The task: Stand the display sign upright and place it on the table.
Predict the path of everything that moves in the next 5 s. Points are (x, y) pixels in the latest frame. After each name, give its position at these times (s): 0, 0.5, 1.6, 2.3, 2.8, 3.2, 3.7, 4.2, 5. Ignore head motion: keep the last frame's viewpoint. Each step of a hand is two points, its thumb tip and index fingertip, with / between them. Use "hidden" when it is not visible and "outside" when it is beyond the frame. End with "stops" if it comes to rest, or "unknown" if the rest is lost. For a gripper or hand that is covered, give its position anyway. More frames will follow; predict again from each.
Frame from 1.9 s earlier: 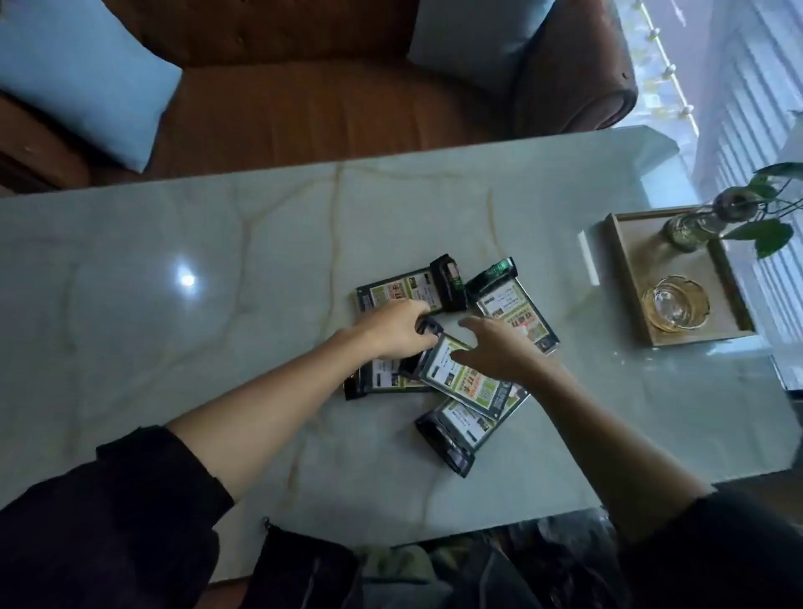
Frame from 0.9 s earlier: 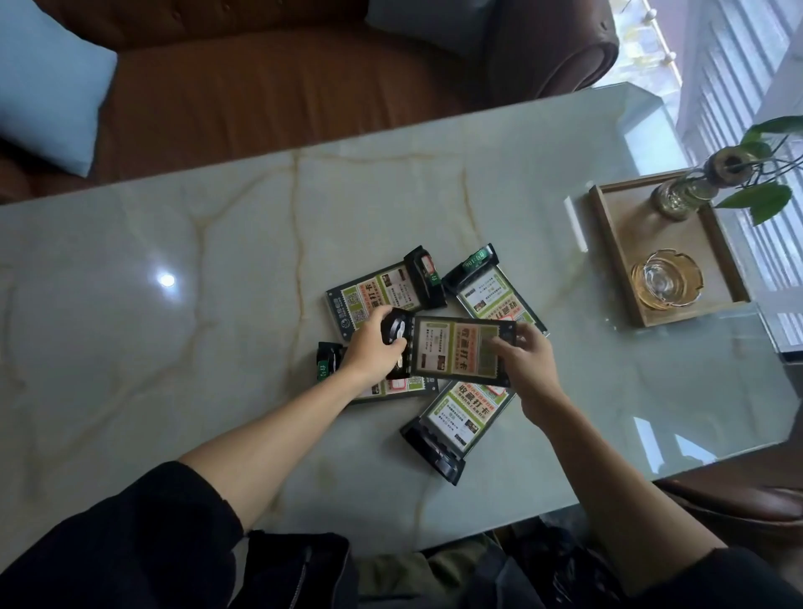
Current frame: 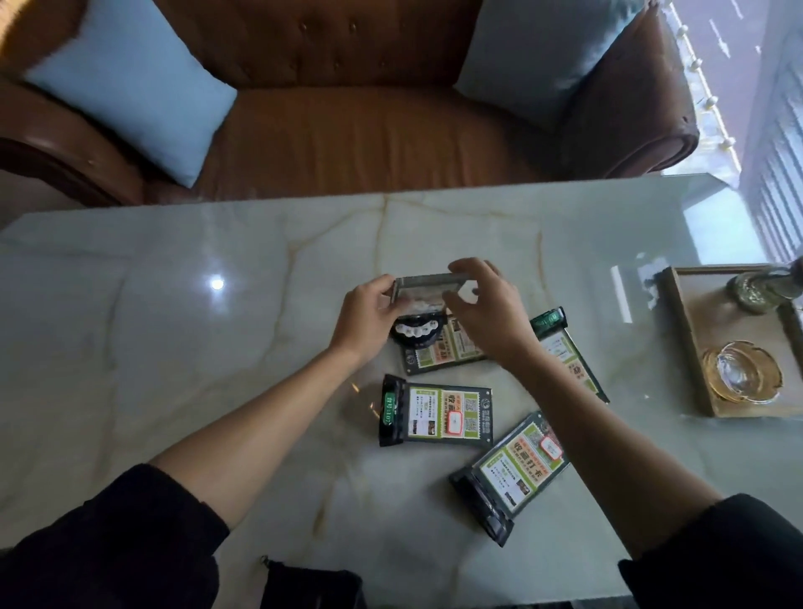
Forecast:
acrylic display sign with black base: (422, 305) (411, 273) stops
acrylic display sign with black base: (449, 345) (449, 345) (447, 333) (468, 331) stops
acrylic display sign with black base: (567, 355) (567, 355) (567, 355) (567, 355) (567, 355) (567, 355) (595, 370) (612, 324) (581, 310)
left hand: (415, 296)/(413, 289) (398, 263)/(400, 258) (416, 348)/(413, 344) (454, 316)/(450, 306) (558, 321)/(554, 294) (562, 377)/(532, 363) (556, 386)/(541, 386) (571, 333)/(569, 332) (553, 367)/(547, 360)
right hand: (447, 290)/(448, 267) (442, 252)/(436, 253) (459, 311)/(453, 310) (499, 327)/(492, 327) (569, 353)/(568, 331) (605, 384)/(615, 365) (589, 400)/(598, 397) (635, 321)/(623, 328) (591, 352)/(593, 355)

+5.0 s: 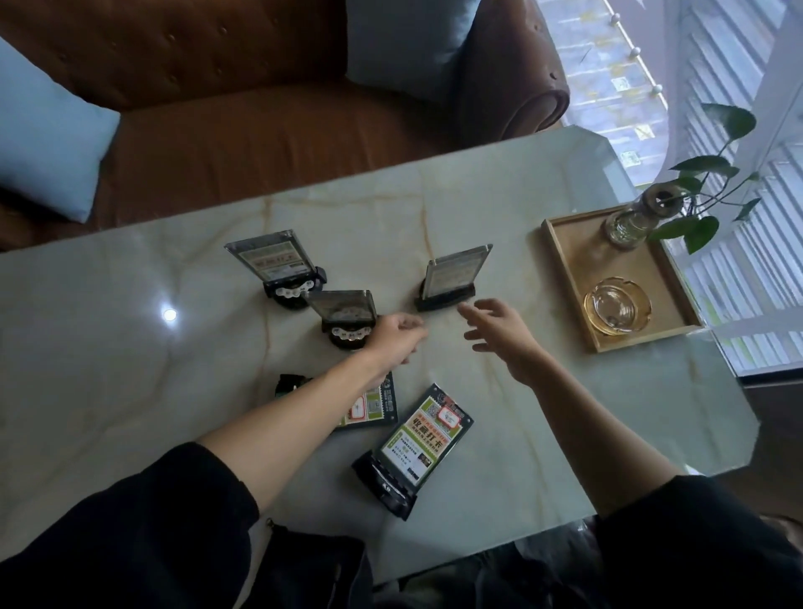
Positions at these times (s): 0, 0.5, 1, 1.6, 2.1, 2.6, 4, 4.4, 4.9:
acrylic display sign with black base: (415, 448) (417, 447) (425, 423) (456, 328) stops
acrylic display sign with black base: (351, 402) (351, 402) (351, 402) (351, 402) (351, 402) (351, 402) (349, 382) (349, 399) (347, 395)
left hand: (425, 336)/(424, 330) (410, 436)/(403, 424) (406, 402)/(403, 403) (435, 321)/(431, 319) (440, 319)/(437, 316) (364, 361)/(359, 346) (318, 382)/(308, 387) (317, 400)/(312, 405) (327, 401)/(326, 387)
right hand: (456, 315)/(469, 317) (437, 451)/(436, 452) (451, 421)/(448, 418) (482, 323)/(483, 324) (484, 324)/(484, 324) (413, 387)/(427, 383) (355, 399)/(356, 387) (358, 403)/(361, 400) (381, 405)/(371, 396)

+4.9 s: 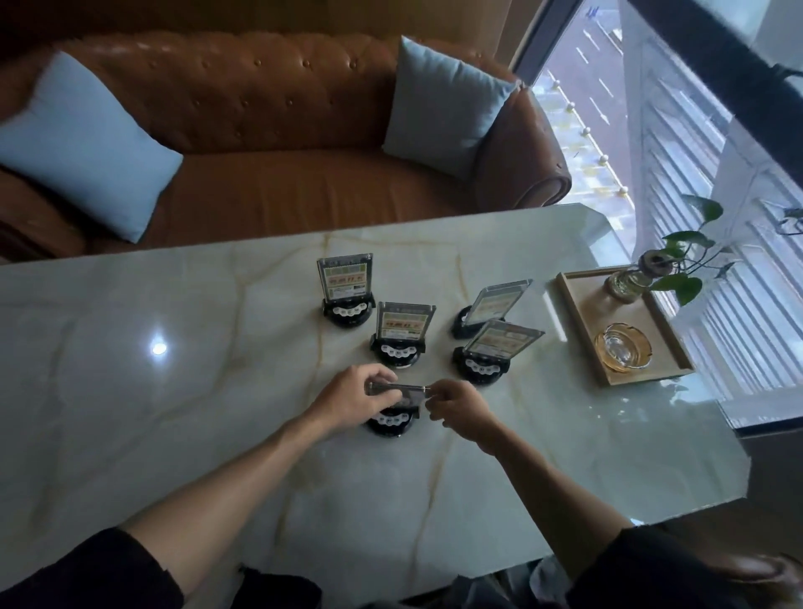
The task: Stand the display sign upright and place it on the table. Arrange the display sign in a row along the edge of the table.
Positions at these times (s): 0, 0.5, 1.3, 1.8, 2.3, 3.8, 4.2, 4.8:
acrylic display sign with black base: (489, 308) (489, 308) (489, 308) (488, 307) (529, 240) (591, 214) (584, 212) (574, 208)
left hand: (399, 393)/(396, 383) (483, 348)/(484, 343) (508, 336)/(507, 324) (500, 304)/(476, 290) (540, 199)/(533, 203) (600, 202)/(588, 192) (611, 204)/(605, 201) (590, 182)/(590, 183)
right hand: (435, 408)/(426, 401) (511, 337)/(502, 339) (542, 292)/(528, 273) (526, 281)/(515, 286) (574, 197)/(568, 194) (624, 183)/(630, 194) (629, 174)/(618, 157) (625, 162)/(613, 157)

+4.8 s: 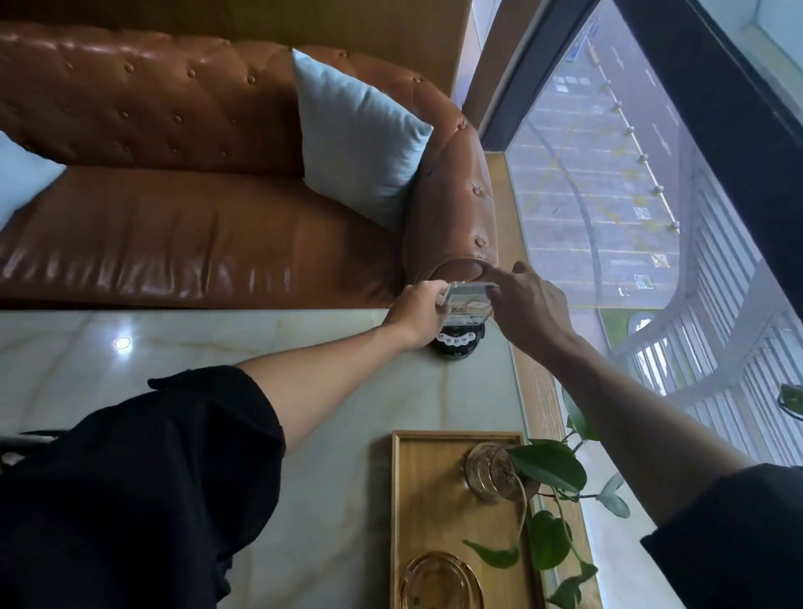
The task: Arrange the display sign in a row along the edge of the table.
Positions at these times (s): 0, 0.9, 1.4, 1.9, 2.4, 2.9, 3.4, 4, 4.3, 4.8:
acrylic display sign with black base: outside outside outside outside (183, 444) (286, 325) (287, 324) (277, 323) stops
acrylic display sign with black base: outside outside outside (166, 564) (297, 383) (371, 318) stops
left hand: (444, 304)/(447, 305) (145, 589)/(174, 526) outside outside (163, 413)/(185, 404) (273, 298)/(289, 293) (258, 307)/(270, 276) outside outside outside
right hand: (497, 284)/(487, 270) (201, 590)/(201, 532) outside/(132, 607) (190, 533)/(186, 531) (320, 349)/(311, 343) (402, 296)/(389, 287) (406, 304)/(405, 285) (148, 372)/(170, 329) outside outside

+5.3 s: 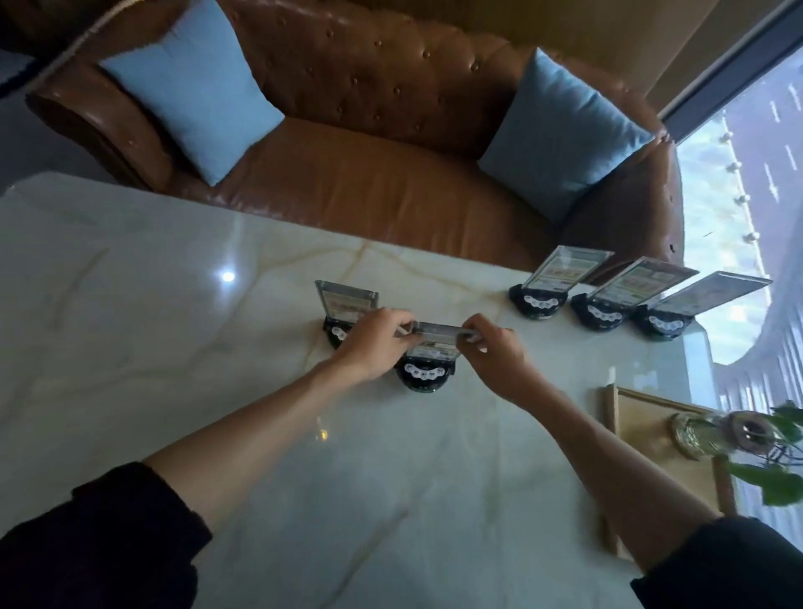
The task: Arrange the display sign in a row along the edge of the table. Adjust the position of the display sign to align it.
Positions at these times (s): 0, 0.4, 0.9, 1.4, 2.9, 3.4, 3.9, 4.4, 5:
acrylic display sign with black base: (346, 310) (346, 310) (346, 310) (346, 310) (412, 248) stops
acrylic display sign with black base: (626, 293) (626, 293) (626, 293) (626, 293) (626, 293) (626, 293) (626, 293) (626, 293) (646, 292)
acrylic display sign with black base: (432, 352) (470, 278) (476, 267) stops
left hand: (428, 331)/(423, 335) (465, 255)/(463, 262) (459, 248)/(461, 237) (381, 297)/(378, 268) (393, 227)/(395, 209) (537, 219)/(543, 206) (696, 249)/(691, 226) (680, 279)/(681, 253) (666, 271)/(671, 273)
right hand: (466, 336)/(467, 333) (510, 259)/(506, 256) (516, 251)/(513, 250) (458, 269)/(463, 243) (448, 223)/(443, 224) (594, 228)/(587, 213) (795, 265)/outside (763, 301)/(740, 268) (764, 288)/(735, 263)

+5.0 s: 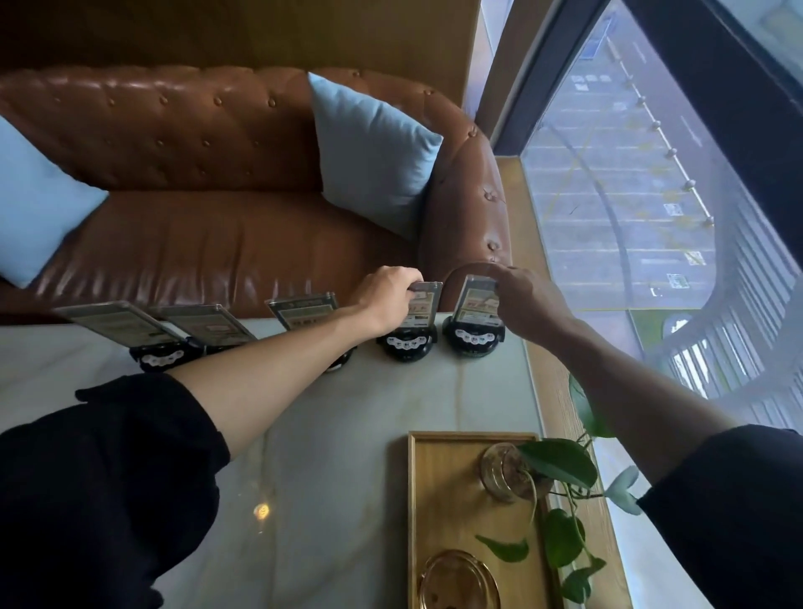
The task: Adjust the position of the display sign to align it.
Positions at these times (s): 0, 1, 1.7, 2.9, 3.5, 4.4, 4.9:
acrylic display sign with black base: (311, 321) (311, 321) (311, 321) (311, 321) (311, 321) (315, 325) (335, 309)
acrylic display sign with black base: (478, 314) (478, 307) (478, 307) (476, 306) (488, 294) stops
acrylic display sign with black base: (413, 319) (419, 305) (418, 307) (417, 306) (379, 307) stops
left hand: (412, 295)/(420, 295) (420, 278)/(433, 277) (421, 282)/(433, 280) (421, 283)/(432, 269) (308, 302)/(316, 277) (287, 285)/(297, 281) (308, 279)/(310, 276)
right hand: (511, 291)/(481, 268) (514, 284)/(487, 267) (515, 284)/(491, 272) (506, 286)/(491, 270) (348, 271)/(349, 243) (308, 300)/(312, 295) (348, 275)/(346, 275)

